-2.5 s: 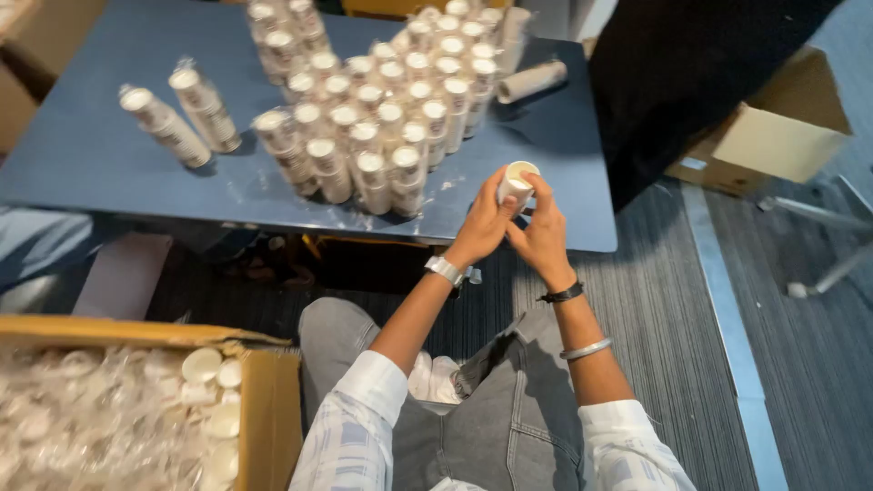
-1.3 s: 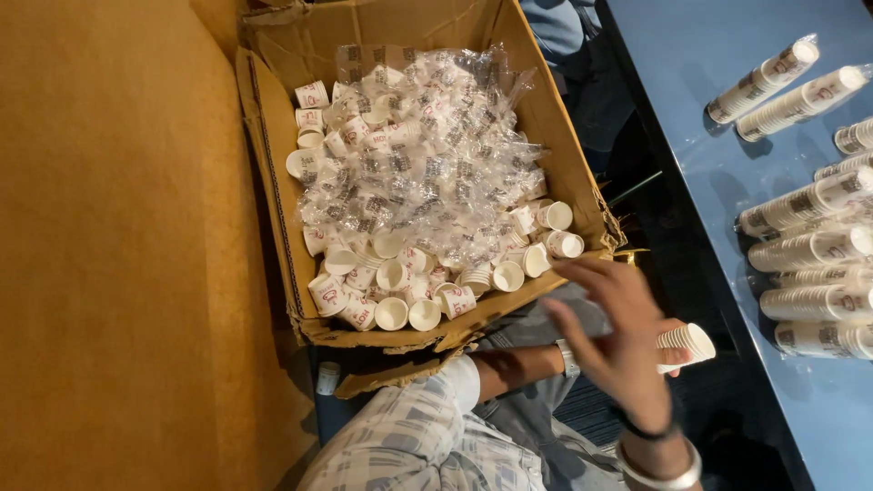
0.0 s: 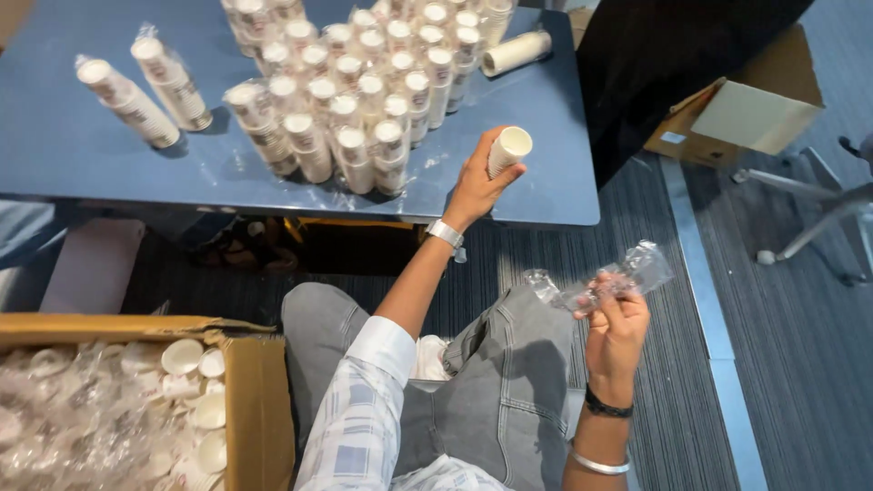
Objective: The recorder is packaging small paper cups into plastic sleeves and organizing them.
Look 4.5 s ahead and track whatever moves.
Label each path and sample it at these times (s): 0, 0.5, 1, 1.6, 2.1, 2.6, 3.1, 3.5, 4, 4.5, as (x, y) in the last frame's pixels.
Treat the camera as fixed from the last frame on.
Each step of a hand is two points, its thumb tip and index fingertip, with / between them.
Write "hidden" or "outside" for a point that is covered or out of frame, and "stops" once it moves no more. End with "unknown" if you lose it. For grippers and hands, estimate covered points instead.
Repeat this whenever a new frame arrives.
clear plastic sleeve: (603, 282) (550, 264) (500, 264) (491, 261) (492, 284) (504, 284) (508, 275) (501, 280) (494, 275) (460, 237)
left hand: (526, 167)/(511, 130) (513, 188)/(474, 138) (489, 239)/(484, 219) (450, 227)/(445, 221) (460, 248)/(471, 243) (458, 267)/(466, 264) (451, 257)/(452, 259) (450, 263)/(453, 261) (436, 256)/(449, 261) (416, 231)/(429, 234)
right hand: (609, 286)/(611, 276) (549, 271)/(547, 263) (493, 301)/(503, 266) (530, 297)/(519, 299) (541, 292)/(536, 294) (552, 291)/(553, 282) (568, 284)/(570, 276) (563, 278)/(562, 271) (554, 270)/(548, 263) (589, 240)/(571, 231)

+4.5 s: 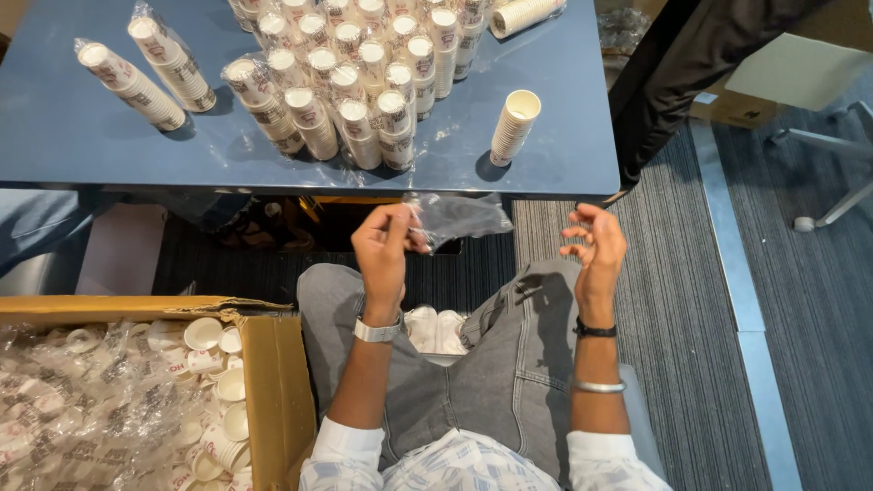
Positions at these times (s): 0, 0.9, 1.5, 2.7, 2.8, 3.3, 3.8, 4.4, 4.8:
tall stack of paper cups: (513, 128) (580, 157) (579, 215) (543, 207) (535, 202) (536, 181) (526, 176) (531, 183) (522, 154)
clear plastic sleeve: (460, 218) (462, 161) (460, 165) (490, 152) (498, 149) (522, 143) (519, 161) (535, 184) (531, 149)
left hand: (413, 213)/(427, 216) (498, 154)/(492, 155) (515, 189)/(509, 183) (521, 213)/(517, 206) (523, 216)/(517, 209) (535, 228)/(530, 218) (545, 250)/(544, 239) (540, 233)/(524, 164) (528, 185)/(515, 155)
right hand: (601, 216)/(581, 207) (609, 160)/(577, 137) (617, 238)/(586, 203) (546, 226)/(541, 181) (538, 215)/(542, 183) (536, 204)/(549, 182) (544, 203)/(549, 194) (559, 178)/(565, 174) (579, 112)/(585, 99)

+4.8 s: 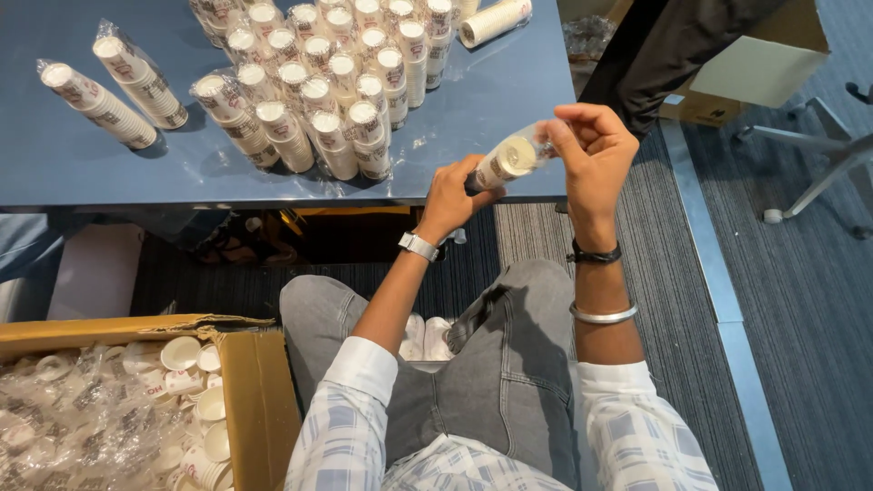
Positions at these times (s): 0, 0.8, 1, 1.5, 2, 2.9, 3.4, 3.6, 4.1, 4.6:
tall stack of paper cups: (502, 164) (488, 160) (481, 155) (490, 154) (467, 159) (393, 138) stops
clear plastic sleeve: (510, 158) (488, 157) (481, 155) (490, 154) (470, 159) (393, 138) stops
left hand: (509, 193)/(495, 165) (506, 185)/(487, 127) (490, 174)/(478, 128) (492, 182)/(483, 128) (458, 168)/(420, 116) (432, 252)/(427, 240) (468, 273)/(452, 233) (264, 293)/(253, 284) (115, 465)/(113, 454) (225, 488)/(225, 432)
right hand: (553, 121)/(558, 109) (495, 132)/(505, 94) (493, 144)/(501, 98) (484, 161)/(498, 149) (465, 197)/(467, 156) (379, 179)/(394, 139) (384, 197)/(404, 138) (420, 175)/(428, 141) (473, 154)/(473, 164) (467, 142)/(471, 146)

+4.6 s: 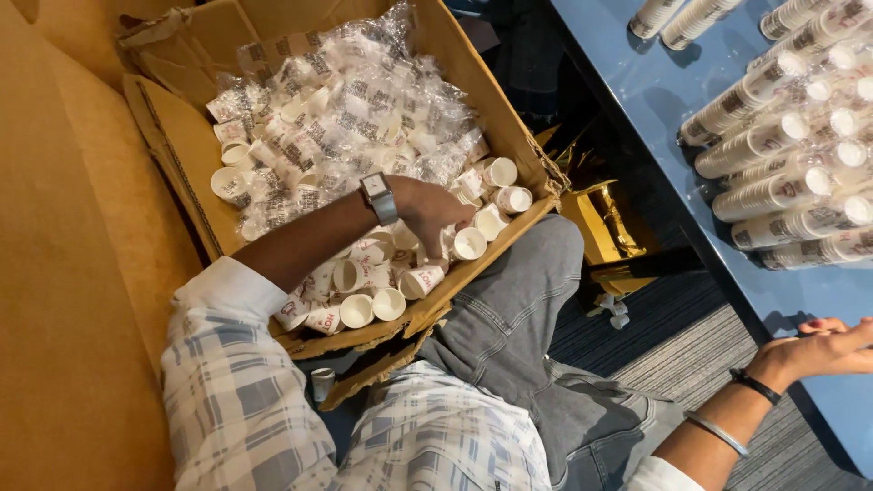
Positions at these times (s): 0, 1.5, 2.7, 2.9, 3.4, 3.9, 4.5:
short stack of paper cups: (439, 245) outside outside outside outside (870, 311) (872, 318)
left hand: (433, 264)/(462, 234) outside outside outside outside outside outside
right hand: outside/(868, 326) outside outside outside outside outside outside

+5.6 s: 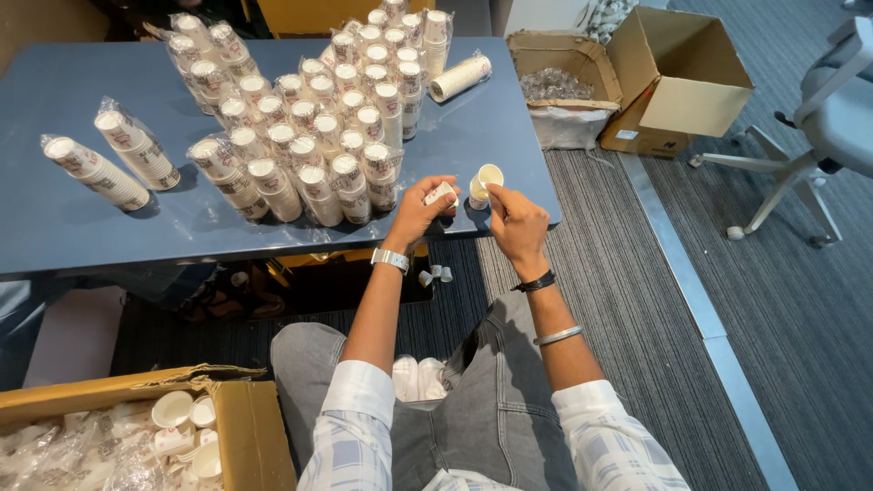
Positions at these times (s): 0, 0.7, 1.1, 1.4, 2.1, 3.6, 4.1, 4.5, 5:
short stack of paper cups: (441, 196) (442, 194) (486, 174) (483, 188) (479, 200) stops
short stack of paper cups: hidden hidden hidden hidden hidden hidden (166, 448) (161, 467) outside
left hand: (455, 193)/(455, 180) (455, 192)/(458, 178) (450, 189)/(453, 176) (451, 188)/(455, 175) (482, 228)/(474, 211) outside (200, 453)/(139, 463) (191, 462)/(133, 452) outside/(60, 469)
right hand: (493, 196)/(489, 183) (455, 207)/(455, 200) (496, 181)/(495, 171) (491, 193)/(495, 171) (484, 224)/(499, 203) (403, 330)/(404, 317) stops

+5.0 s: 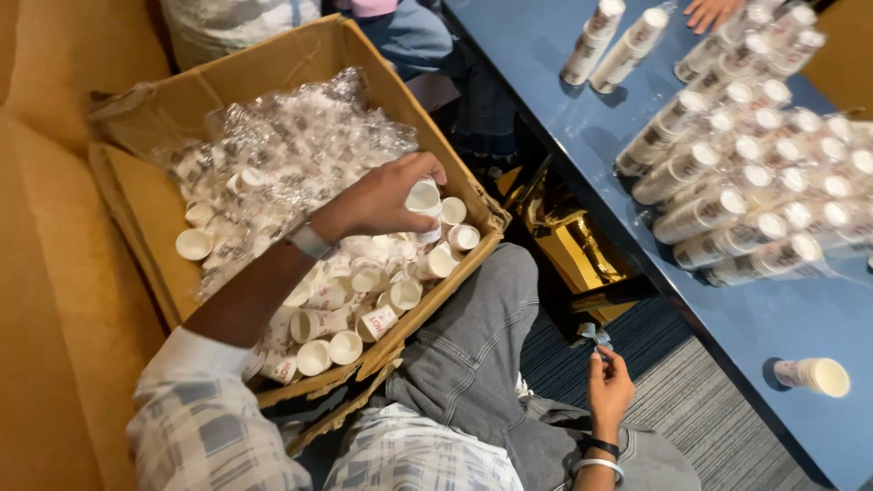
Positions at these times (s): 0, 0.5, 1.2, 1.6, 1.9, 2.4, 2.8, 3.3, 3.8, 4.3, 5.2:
short stack of paper cups: (424, 207) (713, 346) (818, 382) (806, 369) (795, 356) (783, 345) stops
single paper cup: hidden hidden hidden hidden hidden hidden hidden (848, 365) outside outside outside
left hand: (433, 225)/(438, 181) (718, 367)/(729, 333) (763, 395)/(787, 383) (772, 377)/(826, 361) (768, 364)/(812, 343) (789, 375)/(803, 345) (786, 375)/(793, 343) (773, 364)/(803, 343) (778, 371)/(789, 344) (758, 360)/(776, 344) (762, 361)/(775, 343)
right hand: (595, 353)/(600, 346) (680, 359)/(743, 345) (828, 396)/(832, 391) (797, 391)/(815, 384) (794, 376)/(809, 372) outside (867, 414)/outside (844, 382)/(855, 376) (865, 411)/outside (789, 365)/(797, 359) (783, 361)/(800, 353)

